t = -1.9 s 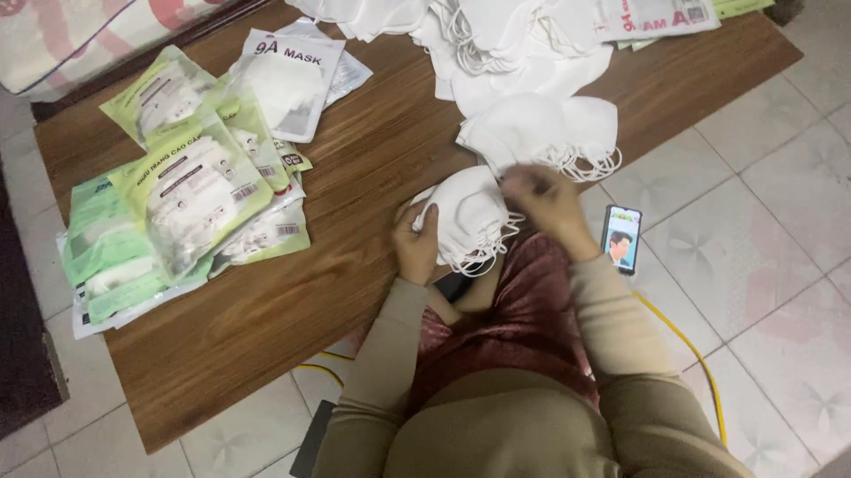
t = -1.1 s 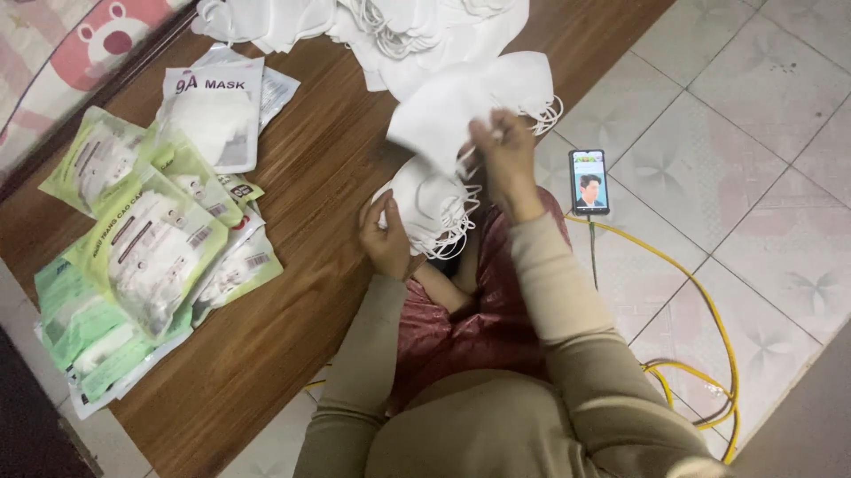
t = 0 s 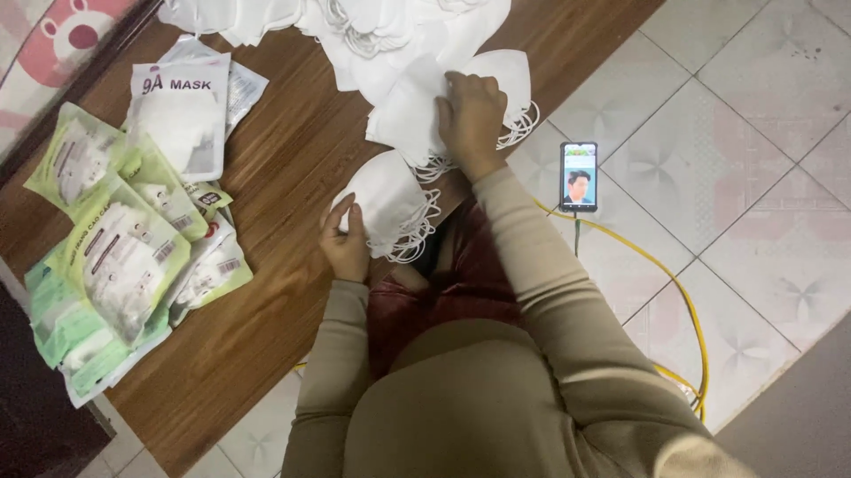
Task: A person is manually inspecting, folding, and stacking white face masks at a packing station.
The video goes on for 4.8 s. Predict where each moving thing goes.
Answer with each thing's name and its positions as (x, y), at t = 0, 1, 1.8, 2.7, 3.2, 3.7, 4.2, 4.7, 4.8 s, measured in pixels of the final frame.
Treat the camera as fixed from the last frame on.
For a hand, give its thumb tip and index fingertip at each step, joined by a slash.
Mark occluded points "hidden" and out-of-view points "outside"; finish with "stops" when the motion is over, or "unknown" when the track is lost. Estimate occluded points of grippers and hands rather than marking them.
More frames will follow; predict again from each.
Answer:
stack of white masks: (387, 203) (380, 200) (355, 198) (370, 219) (370, 212) (366, 205) (373, 203) (366, 213) (369, 218)
white folded mask: (415, 106) (377, 190) hidden hidden hidden hidden hidden hidden hidden
white folded mask: hidden (410, 123) (422, 129) (387, 192) (379, 190) (368, 196) hidden hidden hidden
white folded mask: hidden hidden hidden hidden hidden (418, 129) (419, 126) (396, 148) (378, 183)
left hand: (358, 210)/(354, 199) (342, 194)/(345, 191) (321, 206)/(320, 189) (337, 211)/(350, 199) (353, 216)/(351, 203) (341, 219)/(307, 194) (344, 218)/(341, 202) (332, 210)/(334, 199) (337, 212)/(335, 201)
right hand: (441, 103)/(447, 77) (441, 111)/(451, 98) (461, 118)/(465, 111) (420, 174)/(426, 169) (410, 182)/(416, 177) (452, 120)/(464, 73) (452, 115)/(455, 89) (421, 141)/(452, 142) (393, 173)/(410, 167)

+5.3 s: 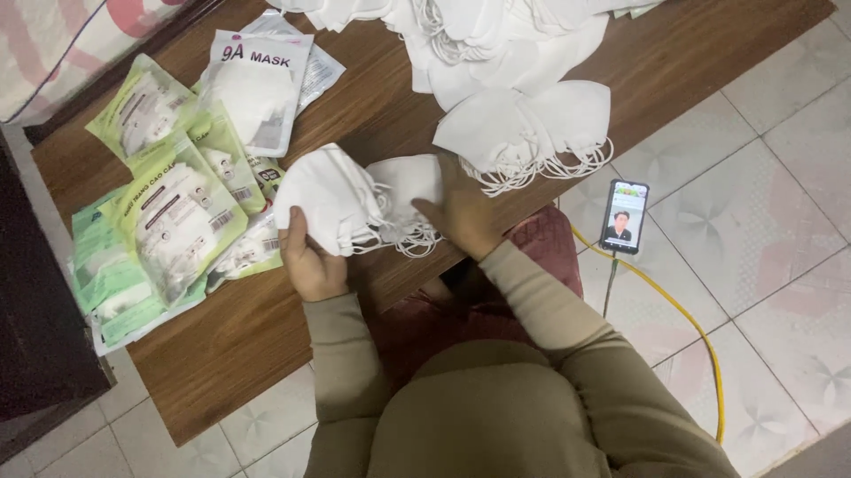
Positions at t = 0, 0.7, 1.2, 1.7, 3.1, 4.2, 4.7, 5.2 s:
stack of white masks: (407, 195) (499, 126) (488, 136) stops
stack of white masks: (330, 197) (407, 213) (435, 205) (434, 207) (442, 216) (438, 204) (444, 210) (437, 211)
white folded mask: hidden hidden (506, 110) (504, 109) (441, 202) hidden hidden hidden
white folded mask: hidden hidden hidden hidden hidden hidden (509, 119) (449, 192)
left hand: (291, 210)/(293, 198) (381, 213)/(351, 186) (413, 199)/(417, 188) (413, 201)/(416, 191) (414, 203)/(416, 197) (413, 201)/(411, 191) (415, 203)/(415, 190) (404, 199)/(412, 189)
right hand: (415, 203)/(439, 158) (527, 128)/(555, 68) (532, 131)/(542, 87) (520, 125)/(540, 84) (463, 199)/(465, 206) (431, 240)/(435, 235) (516, 154)/(517, 141) (445, 230)/(447, 222)

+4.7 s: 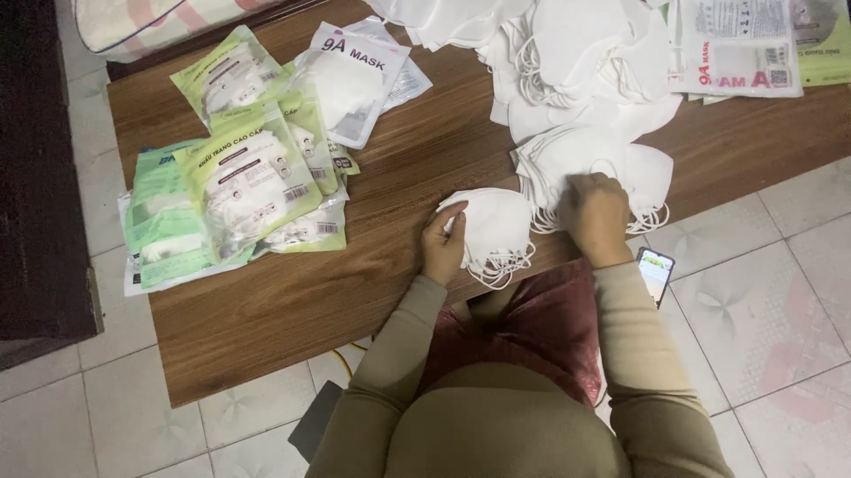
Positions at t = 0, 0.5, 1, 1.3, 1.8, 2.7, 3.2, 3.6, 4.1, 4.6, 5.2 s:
white folded mask: (569, 159) (505, 212) (492, 217) hidden hidden hidden hidden hidden hidden hidden hidden
white folded mask: hidden hidden (573, 158) (573, 158) (496, 210) hidden hidden hidden hidden hidden hidden
white folded mask: hidden hidden hidden hidden (575, 161) (555, 177) (491, 211) hidden hidden hidden hidden
white folded mask: hidden hidden hidden hidden hidden hidden hidden (573, 164) (560, 176) (489, 214) hidden
right hand: (568, 192)/(571, 181) (493, 246)/(496, 240) (548, 204)/(558, 184) (568, 197)/(576, 184) (486, 248)/(488, 239) (538, 211)/(540, 200) (511, 225)/(516, 210) (565, 204)/(568, 195) (550, 212)/(553, 203) (521, 216)/(524, 205) (573, 186)/(573, 179)

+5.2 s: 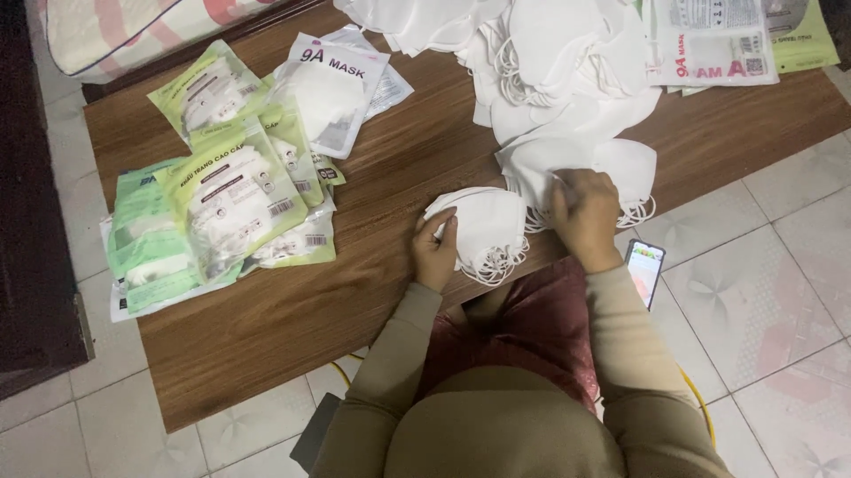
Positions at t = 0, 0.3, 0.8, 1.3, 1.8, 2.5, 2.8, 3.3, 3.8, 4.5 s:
white folded mask: (551, 162) (490, 212) (483, 220) hidden hidden hidden hidden hidden hidden hidden
white folded mask: hidden hidden (549, 156) (537, 172) (477, 218) hidden hidden hidden hidden hidden
white folded mask: hidden hidden hidden hidden (551, 159) (545, 164) (485, 213) (483, 219) hidden hidden
white folded mask: hidden hidden hidden hidden hidden hidden hidden (545, 157) (551, 164) (485, 217)
right hand: (556, 183)/(556, 176) (491, 243)/(496, 228) (529, 198)/(538, 181) (529, 206)/(535, 194) (491, 214)/(500, 208) (541, 200)/(543, 187) (474, 252)/(480, 243) (520, 199)/(535, 180) (552, 192)/(549, 184) (529, 199)/(538, 177)

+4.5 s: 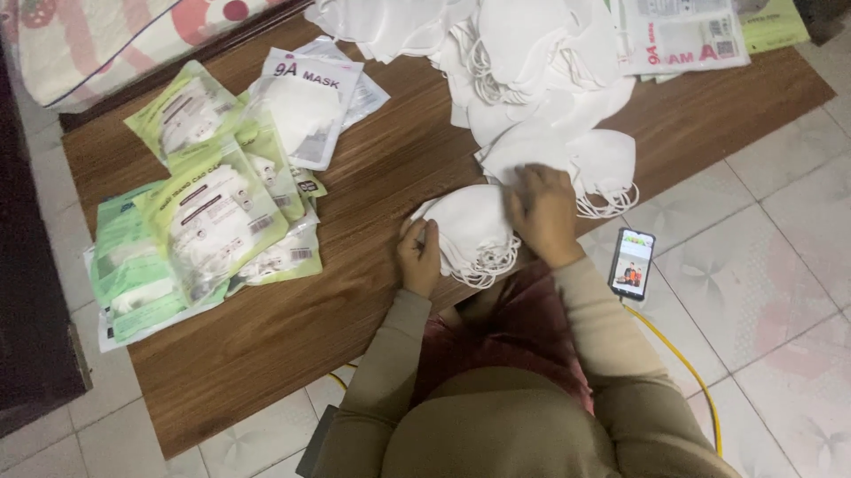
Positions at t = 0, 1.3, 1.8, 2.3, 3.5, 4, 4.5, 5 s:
stack of white masks: (469, 228) (446, 220) (465, 227) (465, 224) (452, 227) (463, 226) (459, 218) (449, 227)
white folded mask: (525, 149) (469, 205) (468, 215) hidden hidden hidden hidden hidden
white folded mask: hidden hidden hidden (518, 151) (427, 219) hidden hidden hidden
white folded mask: hidden hidden hidden hidden (594, 151) (580, 157) (464, 205) (445, 214)
left hand: (433, 222)/(436, 221) (420, 223)/(415, 212) (421, 220)/(427, 212) (421, 216)/(431, 214) (402, 215)/(400, 210) (425, 216)/(432, 208) (429, 211)/(442, 207) (418, 215)/(417, 205)
right hand: (510, 194)/(517, 171) (458, 238)/(462, 229) (518, 176)/(527, 166) (536, 163)/(543, 150) (571, 185)/(582, 166) (579, 181)/(580, 168) (456, 247)/(456, 228) (477, 235)/(471, 224)

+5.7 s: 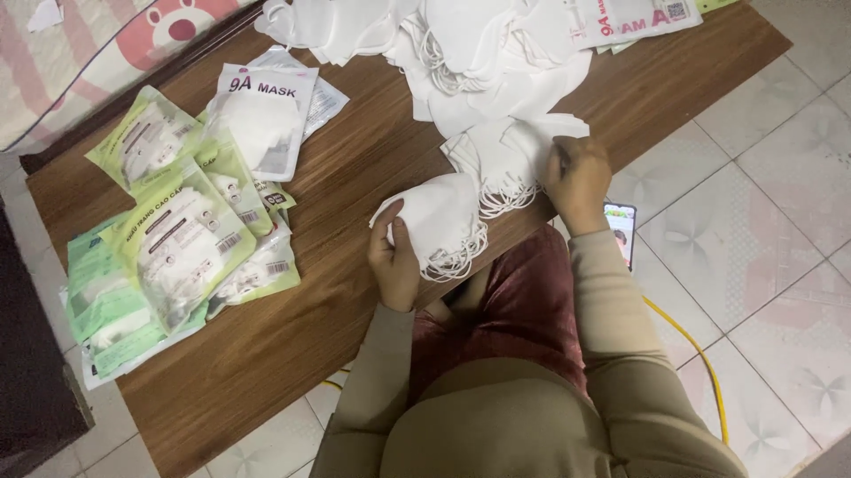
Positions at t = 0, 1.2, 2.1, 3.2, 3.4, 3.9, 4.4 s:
stack of white masks: (436, 222) (439, 222) (445, 206) (435, 197) (428, 198) (494, 135) (489, 140)
white folded mask: (548, 135) (437, 209) hidden hidden hidden hidden hidden
white folded mask: hidden (553, 138) (440, 200) (383, 261) (386, 262) (391, 269) (422, 245)
left hand: (399, 221)/(402, 203) (409, 218)/(411, 199) (417, 208)/(420, 203) (356, 270)/(349, 261) (356, 273)/(350, 263) (359, 278)/(356, 268) (394, 255)/(390, 246)
right hand: (557, 153)/(556, 144) (532, 177)/(534, 159) (430, 246)/(430, 231) (449, 215)/(481, 170) (443, 217)/(478, 156) (520, 133)/(557, 107) (526, 130)/(542, 102)

